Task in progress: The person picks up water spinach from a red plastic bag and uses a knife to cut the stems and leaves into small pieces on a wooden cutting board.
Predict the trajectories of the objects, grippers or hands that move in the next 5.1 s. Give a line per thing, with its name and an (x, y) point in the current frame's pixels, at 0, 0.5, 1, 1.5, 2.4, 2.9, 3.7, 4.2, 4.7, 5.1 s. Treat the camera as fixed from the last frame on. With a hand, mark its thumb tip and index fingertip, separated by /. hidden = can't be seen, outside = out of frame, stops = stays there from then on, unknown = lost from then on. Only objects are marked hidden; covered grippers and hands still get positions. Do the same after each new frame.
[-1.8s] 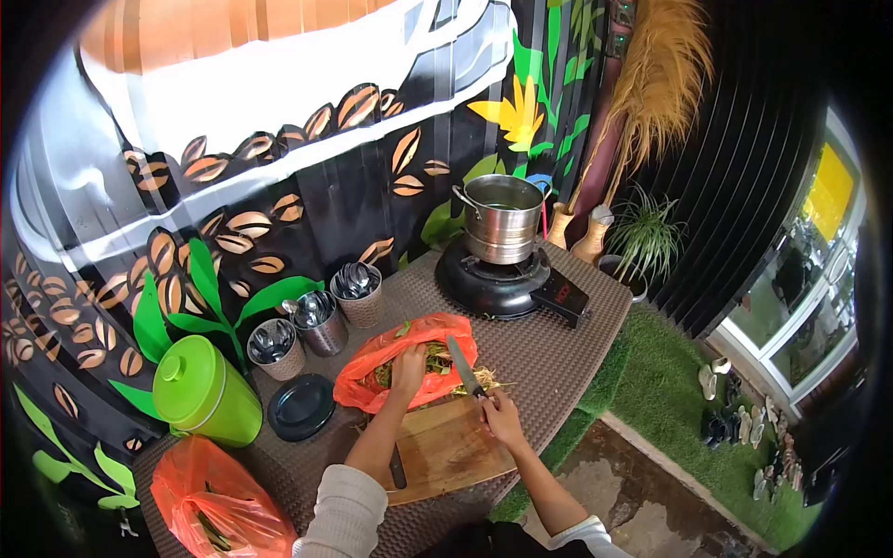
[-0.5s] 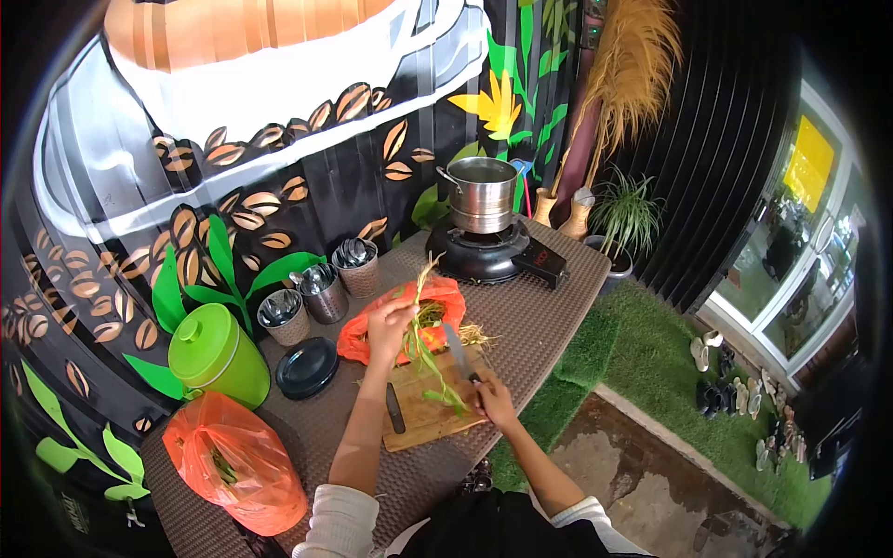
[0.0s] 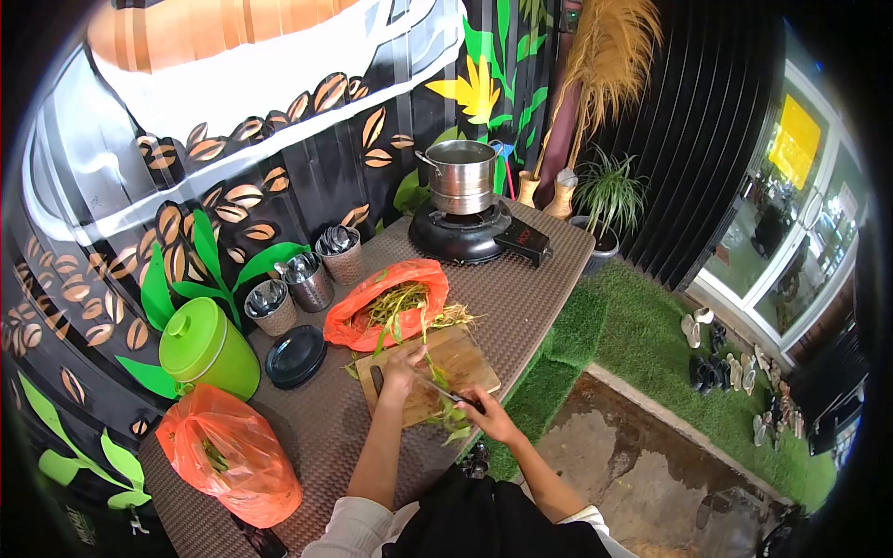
kitchen knife with black handle: (446, 392) (428, 367) (421, 353) (442, 280) (468, 342) (457, 387) (474, 369) (486, 374) (481, 381) (477, 387)
water spinach stalk: (435, 374) (444, 392) (441, 375) (417, 365) (407, 380) (401, 382) (397, 378) (397, 378) (403, 377) (418, 363)
left hand: (421, 342)/(424, 342) (432, 359)/(437, 357) (427, 346)/(432, 343) (412, 325)/(411, 326) (439, 374)/(436, 369) (435, 376)/(433, 371) (447, 359)/(444, 357) (441, 347)/(436, 336) (409, 380)/(405, 372) (426, 358)/(420, 351)
right hand: (461, 403)/(462, 392) (453, 385)/(453, 366) (446, 372)/(445, 352) (449, 304)/(455, 314) (476, 360)/(481, 357) (474, 411)/(479, 395) (490, 393)/(491, 384) (503, 399)/(502, 391) (497, 406)/(494, 401) (481, 397)/(485, 383)

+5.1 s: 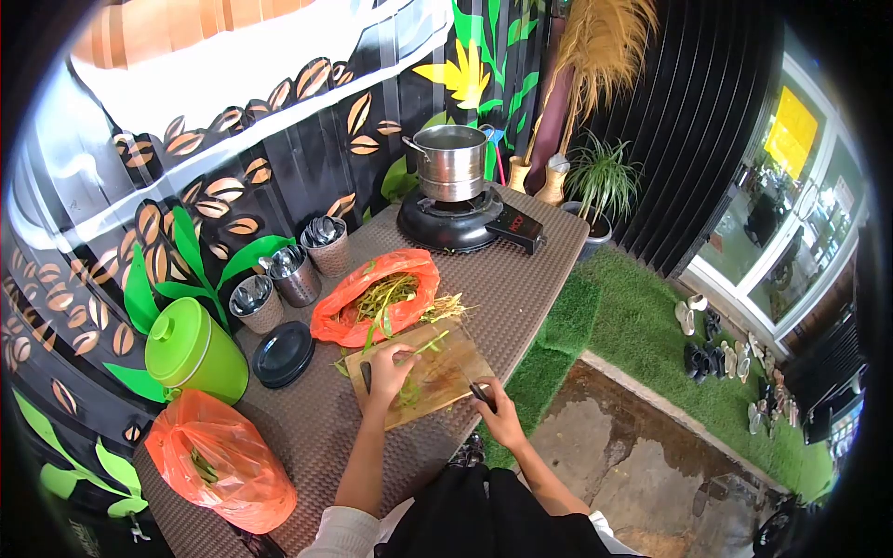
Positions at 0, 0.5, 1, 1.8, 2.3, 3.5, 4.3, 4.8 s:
kitchen knife with black handle: (472, 385) (440, 351) (442, 357) (432, 353) (444, 343) (423, 358) (416, 355) (440, 352)
water spinach stalk: (409, 363) (428, 381) (423, 382) (424, 379) (418, 376) (426, 378) stops
left hand: (417, 354)/(411, 347) (437, 363)/(435, 358) (428, 366)/(425, 362) (431, 367)/(432, 360) (412, 362)/(409, 360) (420, 353)/(424, 354) (427, 360)/(431, 357) (420, 355)/(424, 354)
right hand: (476, 396)/(480, 380) (459, 373)/(467, 363) (456, 370)/(462, 362) (449, 376)/(448, 357) (452, 367)/(453, 365) (443, 376)/(441, 362) (440, 374)/(437, 352) (448, 355)/(442, 343)

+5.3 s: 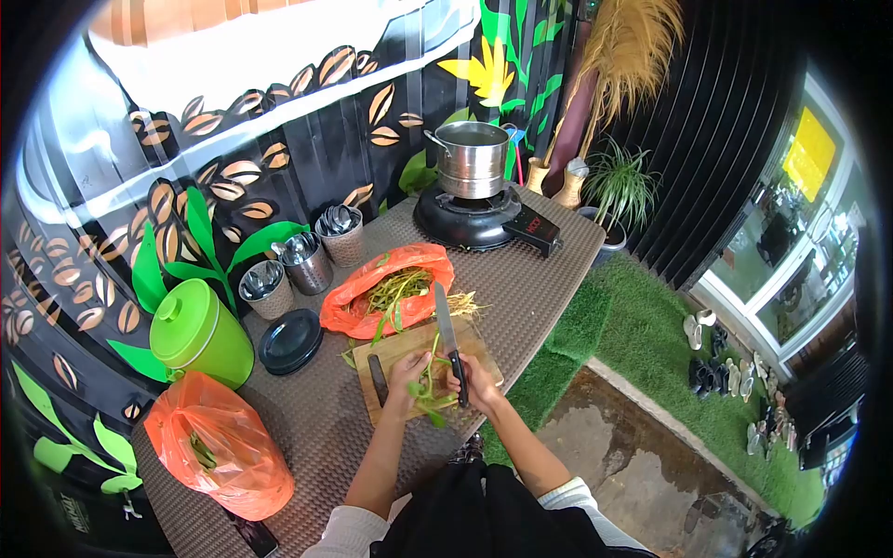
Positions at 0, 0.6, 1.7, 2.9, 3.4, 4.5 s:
kitchen knife with black handle: (449, 340) (450, 336) (458, 328) (442, 354) (442, 349) (436, 353)
water spinach stalk: (431, 377) (439, 377) (434, 373) (436, 351) (438, 352) (435, 360)
left hand: (427, 351)/(432, 353) (433, 352)/(435, 349) (428, 352)/(431, 351) (423, 340)/(425, 337) stops
right hand: (462, 351)/(440, 355) (460, 348)/(453, 358) (466, 337)/(459, 343) (456, 366)/(454, 354) (454, 358)/(448, 350) (447, 367)/(446, 355)

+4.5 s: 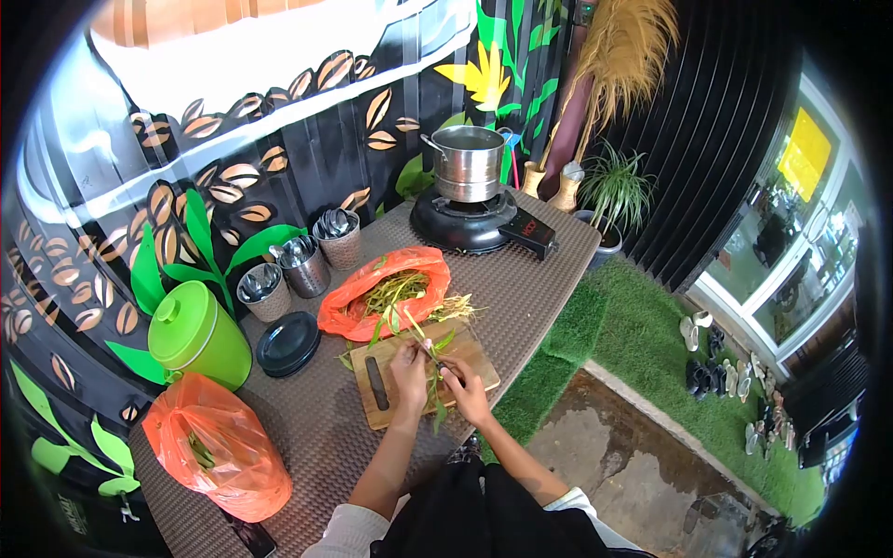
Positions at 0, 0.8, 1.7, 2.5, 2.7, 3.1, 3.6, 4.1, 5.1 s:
kitchen knife with black handle: (433, 354) (430, 345) (443, 329) (449, 339) (458, 335) (471, 344) (478, 343) (454, 355) (436, 352)
water spinach stalk: (433, 361) (439, 362) (436, 358) (438, 363) (442, 366) (453, 371) (449, 365) (443, 365) (439, 367)
left hand: (426, 340)/(424, 337) (424, 344)/(426, 340) (429, 347)/(425, 338) (437, 352)/(433, 344) (441, 353)/(438, 344) (454, 360)/(452, 348) (445, 364)/(445, 349) (440, 357)/(439, 346) (435, 358)/(442, 351)
right hand: (444, 367)/(443, 356) (444, 361)/(439, 347) (440, 364)/(443, 368) (443, 372)/(448, 369) (449, 369)/(454, 366) (463, 360)/(462, 368) (471, 361)/(473, 367) (467, 369)/(467, 362) (456, 375)/(459, 360)

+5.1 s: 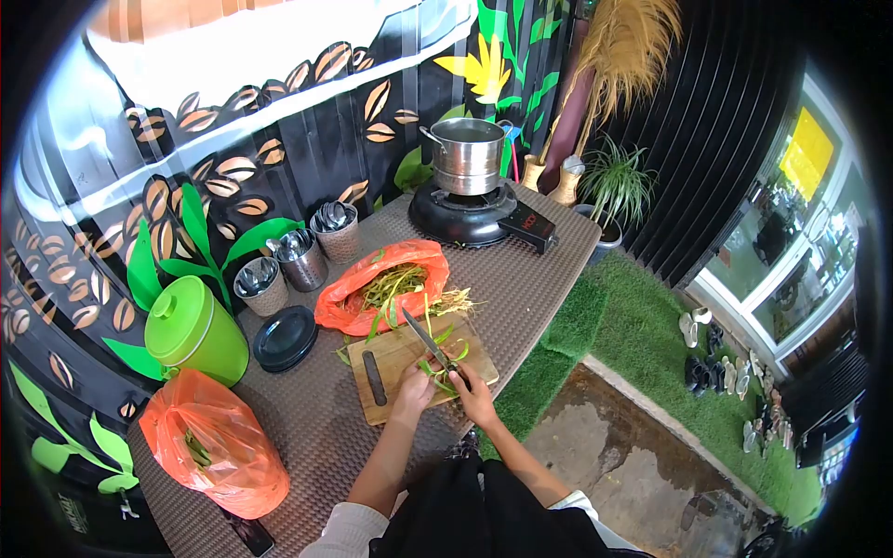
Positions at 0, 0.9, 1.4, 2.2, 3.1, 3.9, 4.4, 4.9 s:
kitchen knife with black handle: (434, 347) (434, 341) (474, 332) (435, 337) (447, 345) (448, 334) (450, 340) (447, 353)
water spinach stalk: (437, 363) (419, 354) (418, 350) (428, 351) (411, 350) (416, 347) (421, 351) (421, 354)
left hand: (433, 353)/(440, 346) (414, 352)/(412, 340) (417, 346)/(410, 338) (433, 347)/(426, 340) (419, 343)/(411, 340) (431, 346)/(426, 340) (442, 349)/(439, 341) (443, 352)/(442, 345)
right hand: (454, 371)/(458, 355) (448, 351)/(446, 362) (480, 344)/(471, 348) (451, 362)/(455, 341) (459, 352)/(447, 359) (461, 351)/(453, 342) (463, 353)/(451, 345) (456, 364)/(456, 350)

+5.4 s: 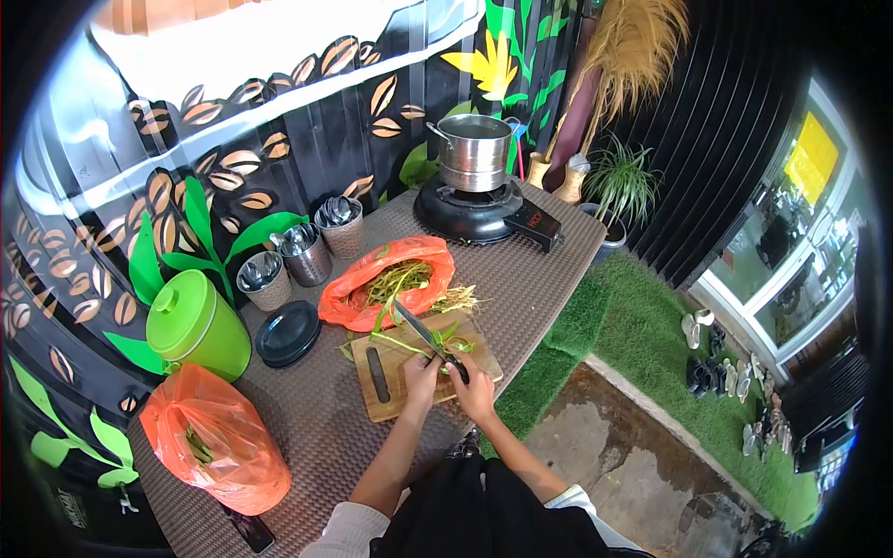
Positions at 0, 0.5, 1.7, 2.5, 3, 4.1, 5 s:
kitchen knife with black handle: (430, 339) (445, 336) (463, 340) (468, 326) (473, 328) (466, 343) (478, 341)
water spinach stalk: (423, 353) (416, 357) (427, 346) (448, 338) (451, 339) (443, 351) (447, 338)
left hand: (441, 349)/(441, 346) (439, 359)/(433, 349) (419, 333)/(421, 321) (453, 341)/(454, 328) (456, 343)/(459, 330) (461, 351)/(444, 342) (454, 339)/(462, 336)
right hand: (451, 363)/(455, 344) (461, 351)/(456, 364) (466, 362)/(471, 364) (487, 344)/(469, 338) (491, 346)/(473, 339) (487, 365)/(475, 351) (492, 365)/(483, 350)

